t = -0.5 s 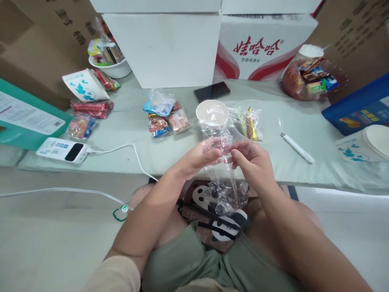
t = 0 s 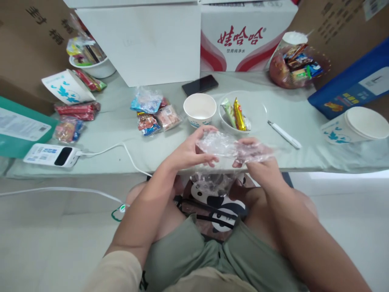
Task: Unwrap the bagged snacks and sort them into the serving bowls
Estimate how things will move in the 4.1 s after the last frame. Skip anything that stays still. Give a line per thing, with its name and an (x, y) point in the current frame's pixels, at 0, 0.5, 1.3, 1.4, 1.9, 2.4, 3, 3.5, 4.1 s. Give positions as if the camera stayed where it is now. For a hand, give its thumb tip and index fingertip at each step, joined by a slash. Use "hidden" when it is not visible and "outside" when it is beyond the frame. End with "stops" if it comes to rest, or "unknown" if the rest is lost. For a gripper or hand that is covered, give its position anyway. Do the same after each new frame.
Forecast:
clear plastic wrap: (230, 151) (219, 161) (227, 156) (233, 162) (225, 157) (217, 129) hidden hidden hidden
pink snack packet: (168, 118) (168, 118) (168, 118) (168, 118) (168, 118) (168, 118) (166, 120) (200, 140) (252, 171)
clear plastic wrap: (169, 118) (169, 118) (169, 118) (169, 118) (169, 118) (169, 118) (166, 120) (200, 139) (252, 169)
left hand: (219, 153)/(216, 134) (217, 148)/(212, 127) (215, 150)/(214, 147) (207, 146)/(209, 157) (230, 158)/(228, 141) (194, 135)/(194, 121) (116, 114)/(114, 121) (116, 113)/(118, 122) (201, 173)/(201, 176)
right hand: (232, 151)/(233, 148) (240, 161)/(228, 155) (239, 151)/(238, 146) (258, 150)/(246, 157) (225, 155)/(229, 155) (220, 131)/(225, 130) (169, 127)/(158, 113) unknown

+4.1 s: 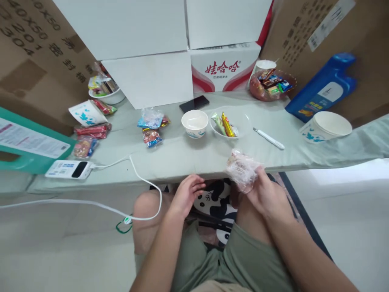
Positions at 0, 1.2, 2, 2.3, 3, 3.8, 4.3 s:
pink snack packet: (242, 170) (216, 155) (212, 150) (211, 150) (210, 151) (206, 151) (212, 153)
clear plastic wrap: (242, 169) (217, 155) (216, 149) (215, 149) (213, 151) (202, 149) (205, 151)
white utility knife: (269, 139) (269, 139) (236, 144) (229, 151) (254, 153) (258, 153) (258, 153)
left hand: (198, 175)/(198, 178) (221, 153)/(209, 143) (213, 157)/(206, 144) (213, 157)/(206, 144) (212, 155)/(205, 143) (191, 144)/(188, 146) (178, 149)/(176, 150)
right hand: (253, 162)/(245, 155) (270, 156)/(269, 146) (244, 150)/(240, 148) (235, 154)/(231, 160) (259, 159)/(253, 156) (214, 158)/(215, 149) (236, 148)/(235, 148)

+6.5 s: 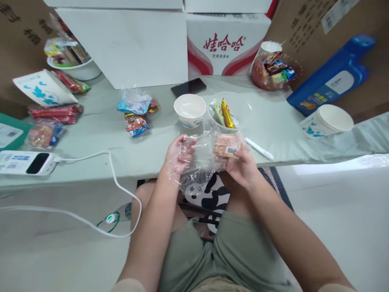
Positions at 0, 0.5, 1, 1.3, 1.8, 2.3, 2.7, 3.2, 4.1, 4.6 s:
pink snack packet: (226, 145) (231, 124) (235, 106) stops
clear plastic wrap: (201, 162) (196, 155) (197, 155) (190, 164) (199, 159) (206, 158) (216, 164) (211, 163) (218, 158) (222, 161)
left hand: (187, 136)/(184, 140) (175, 135)/(174, 137) (179, 136)/(183, 138) (177, 141)/(180, 146) (170, 130)/(173, 135) (175, 135)/(177, 137) (174, 138)/(180, 140) (186, 145)/(191, 145) (186, 150)/(185, 152) (183, 150)/(189, 151)

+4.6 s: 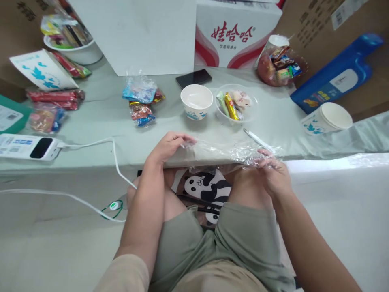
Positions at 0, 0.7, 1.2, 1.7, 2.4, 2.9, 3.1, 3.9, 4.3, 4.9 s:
clear plastic wrap: (226, 154) (208, 153) (207, 131) (215, 136) (225, 137) (247, 153) (241, 141) (215, 151) (220, 156) (218, 163)
left hand: (189, 142)/(195, 143) (186, 148)/(193, 126) (182, 124)/(176, 113) (197, 130)/(195, 133) (214, 148)/(205, 136) (233, 174)/(241, 147) (222, 161)/(230, 154) (209, 141)/(205, 137) (210, 148)/(209, 144) (211, 160)/(207, 154)
right hand: (255, 165)/(257, 170) (239, 136)/(237, 128) (213, 135)/(220, 138) (222, 135)/(234, 145) (239, 147)/(249, 134) (251, 166)/(257, 151) (240, 171)/(242, 154) (228, 149)/(227, 147) (232, 153)/(229, 150) (232, 163)/(233, 153)

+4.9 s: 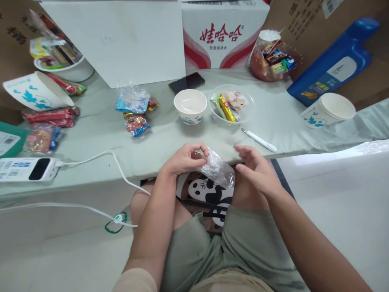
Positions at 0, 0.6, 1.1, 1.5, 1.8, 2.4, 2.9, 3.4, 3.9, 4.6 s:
clear plastic wrap: (216, 168) (217, 164) (190, 77) (179, 111) (181, 110) (184, 107) stops
white utility knife: (260, 140) (260, 140) (260, 140) (260, 140) (260, 140) (260, 140) (260, 140) (260, 140) (256, 137) (233, 133)
blue snack packet: (132, 101) (132, 101) (132, 101) (132, 101) (132, 101) (132, 101) (129, 108) (151, 133) (180, 139) (188, 141)
clear plastic wrap: (134, 97) (134, 97) (134, 97) (134, 97) (134, 97) (134, 97) (131, 105) (159, 132) (187, 139) (192, 143)
left hand: (210, 165)/(206, 159) (216, 168)/(225, 155) (184, 135)/(183, 132) (182, 135)/(181, 127) (186, 136)/(183, 126) (170, 134)/(170, 132) (163, 136)/(162, 135) (143, 130)/(152, 120) (180, 132)/(173, 126) (196, 145)/(189, 135)
right hand: (232, 166)/(233, 154) (220, 163)/(220, 164) (202, 92)/(199, 91) (188, 115)/(184, 118) (188, 123)/(185, 124) (172, 103)/(177, 101) (136, 119)/(126, 102) (160, 150)/(151, 125) (262, 141)/(264, 135) (213, 140)/(226, 144)

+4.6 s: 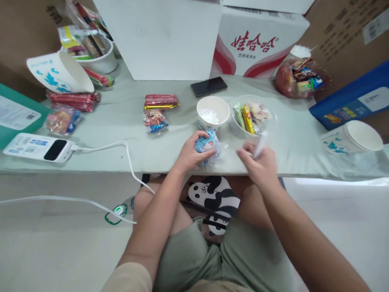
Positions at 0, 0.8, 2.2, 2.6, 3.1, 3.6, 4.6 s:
white utility knife: (259, 148) (240, 140) (272, 152) stops
blue snack packet: (207, 146) (208, 140) (210, 148) (213, 149) (218, 145) (216, 143) (211, 146)
clear plastic wrap: (210, 148) (206, 140) (209, 146) (205, 146) (217, 146) (222, 149) (204, 160)
left hand: (215, 152)/(208, 140) (208, 147)/(205, 135) (199, 136)/(198, 138) (184, 131)/(182, 134) (201, 144)/(198, 134) (201, 145)/(203, 149) (190, 141)/(191, 143)
right hand: (235, 151)/(247, 156) (231, 146)/(226, 147) (222, 159)/(221, 145) (234, 152)/(229, 153) (244, 155)/(234, 153) (218, 171)/(211, 168) (222, 161)/(221, 163)

